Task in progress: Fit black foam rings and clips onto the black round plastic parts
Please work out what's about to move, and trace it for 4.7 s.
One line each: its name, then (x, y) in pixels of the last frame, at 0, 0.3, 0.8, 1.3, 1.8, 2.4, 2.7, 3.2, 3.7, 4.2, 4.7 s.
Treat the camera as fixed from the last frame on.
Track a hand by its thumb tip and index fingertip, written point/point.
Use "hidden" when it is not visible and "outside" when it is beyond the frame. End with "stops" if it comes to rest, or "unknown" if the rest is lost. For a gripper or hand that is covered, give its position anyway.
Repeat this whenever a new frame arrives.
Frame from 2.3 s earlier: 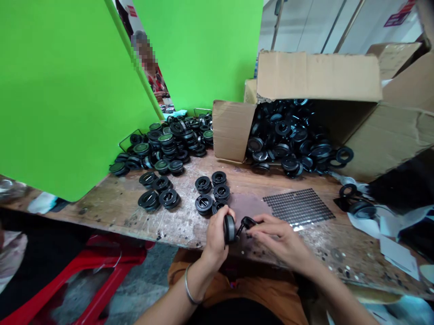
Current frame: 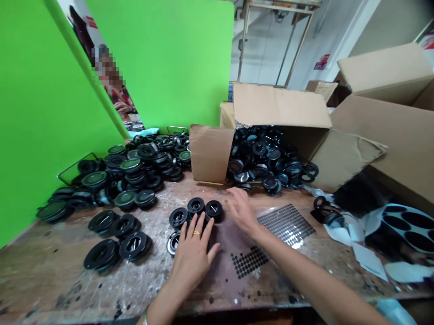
black round folding holder: hidden hidden (309, 171) (318, 174) (225, 243) (210, 259) (215, 265) (235, 274) (223, 278) (227, 274) (232, 275)
left hand: (214, 243)/(214, 220) (223, 245)/(226, 224) (243, 272)/(249, 246) (240, 275)/(251, 252) (219, 235)/(220, 240) (190, 237)/(204, 251) (197, 241)/(211, 255) (222, 246)/(231, 263) (211, 249)/(219, 266) (212, 247)/(220, 264) (217, 250)/(225, 267)
right hand: (230, 200)/(227, 191) (289, 183)/(290, 176) (306, 169)/(306, 170) (324, 180)/(324, 180) (258, 243)/(254, 245) (248, 257)/(243, 261) (255, 253)/(255, 259) (242, 274)/(242, 280) (252, 289)/(244, 277) (258, 248)/(256, 252) (255, 264)/(254, 270)

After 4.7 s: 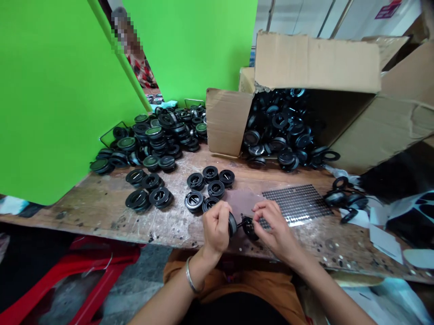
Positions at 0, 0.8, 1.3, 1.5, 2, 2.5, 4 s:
black round folding holder: (237, 225) (245, 229) (217, 215) (220, 213) (237, 221) (242, 225) (244, 221)
left hand: (226, 204)/(231, 218) (254, 240)/(252, 217) (210, 199)/(218, 203) (211, 198)/(221, 203) (229, 202)/(237, 209) (236, 206)/(242, 215) (236, 201)/(242, 211)
right hand: (258, 220)/(257, 224) (266, 224)/(261, 228) (245, 214)/(241, 217) (245, 216)/(238, 214) (251, 210)/(250, 214) (253, 227)/(245, 221) (262, 215)/(259, 216)

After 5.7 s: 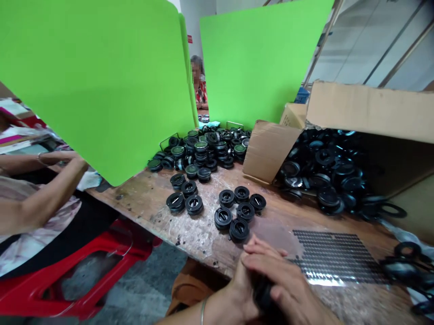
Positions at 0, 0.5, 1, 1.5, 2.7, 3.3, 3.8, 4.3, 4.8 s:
black round folding holder: (264, 294) (256, 235) (264, 222) (269, 214) stops
black round folding holder: (420, 278) (420, 278) (420, 278) (433, 279) (263, 260) (250, 253) (262, 258) (264, 263) (256, 255)
sheet of black adhesive dots: (329, 257) (329, 257) (329, 257) (329, 257) (359, 280) (355, 279) stops
left hand: (254, 235)/(284, 253) (253, 240)/(260, 228) (266, 233)/(271, 227) (270, 219)/(274, 212) (262, 231)/(262, 250) (242, 224)/(248, 242) (255, 227)/(260, 249) (257, 231)/(263, 255) unknown
right hand: (269, 293)/(247, 270) (262, 208)/(264, 212) (333, 224)/(331, 227) (427, 287)/(428, 282) (307, 279)/(302, 280) (285, 265)/(281, 267) (272, 272)/(269, 274) (274, 273)/(272, 277) (279, 289)/(272, 270)

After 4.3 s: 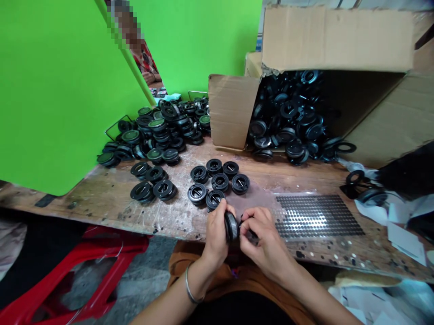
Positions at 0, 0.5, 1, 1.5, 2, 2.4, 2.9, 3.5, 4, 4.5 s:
black round folding holder: (235, 227) (226, 222) (218, 218) (230, 224) (237, 223) (250, 220) (227, 219) (240, 231) (249, 235) (231, 226)
right hand: (245, 232)/(243, 236) (250, 243)/(242, 231) (254, 220)/(251, 225) (254, 216)/(252, 219) (254, 225)/(245, 216) (266, 205)/(260, 206) (257, 224)/(254, 228) (265, 216)/(265, 220) (259, 225)/(256, 229) (262, 221)/(256, 222)

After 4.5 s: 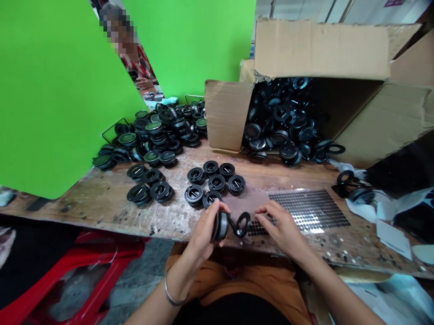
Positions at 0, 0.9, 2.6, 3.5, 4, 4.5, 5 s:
black round folding holder: (227, 226) (228, 220) (220, 258) (194, 212) stops
black round folding holder: hidden hidden hidden hidden (298, 148) (318, 149) (287, 185)
sheet of black adhesive dots: (302, 211) (302, 211) (302, 211) (298, 209) (333, 205) stops
left hand: (221, 202)/(229, 214) (215, 199)/(228, 210) (206, 220)/(231, 220) (200, 218)/(191, 197) (246, 239)/(252, 221) (246, 234)/(260, 224) (257, 225)/(252, 196)
right hand: (257, 220)/(252, 221) (251, 223)/(247, 226) (219, 228)/(204, 237) (276, 189)/(272, 192) (287, 157)/(286, 144) (319, 145)/(315, 149) (285, 180)/(281, 187)

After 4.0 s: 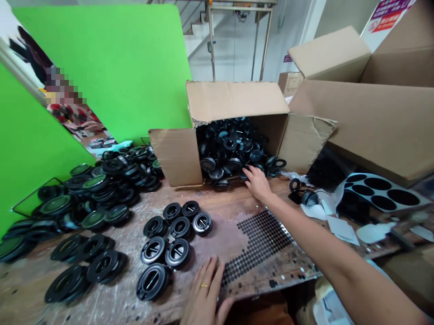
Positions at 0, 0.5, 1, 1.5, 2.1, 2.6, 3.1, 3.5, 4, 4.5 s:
black round folding holder: (254, 172) (268, 170) (248, 214) (200, 270) (211, 275) (212, 275) (215, 284) (216, 285) (210, 287) (208, 283)
sheet of black adhesive dots: (261, 240) (261, 240) (261, 240) (277, 245) (280, 242) stops
left hand: (225, 294)/(225, 267) (225, 285)/(235, 267) (227, 275)/(218, 238) (177, 263)/(195, 262) (196, 255)/(206, 268) (195, 254)/(207, 267) (201, 256)/(214, 271) (202, 257)/(214, 275) (199, 258)/(208, 277) (191, 259)/(202, 275)
right hand: (248, 181)/(243, 170) (267, 167)/(266, 170) (244, 211)/(244, 218) (252, 243)/(252, 248) (251, 257)/(249, 262) (253, 257)/(251, 262) (227, 283)/(223, 289) (229, 285)/(226, 291) (228, 321)/(210, 305) (250, 258)/(249, 265)

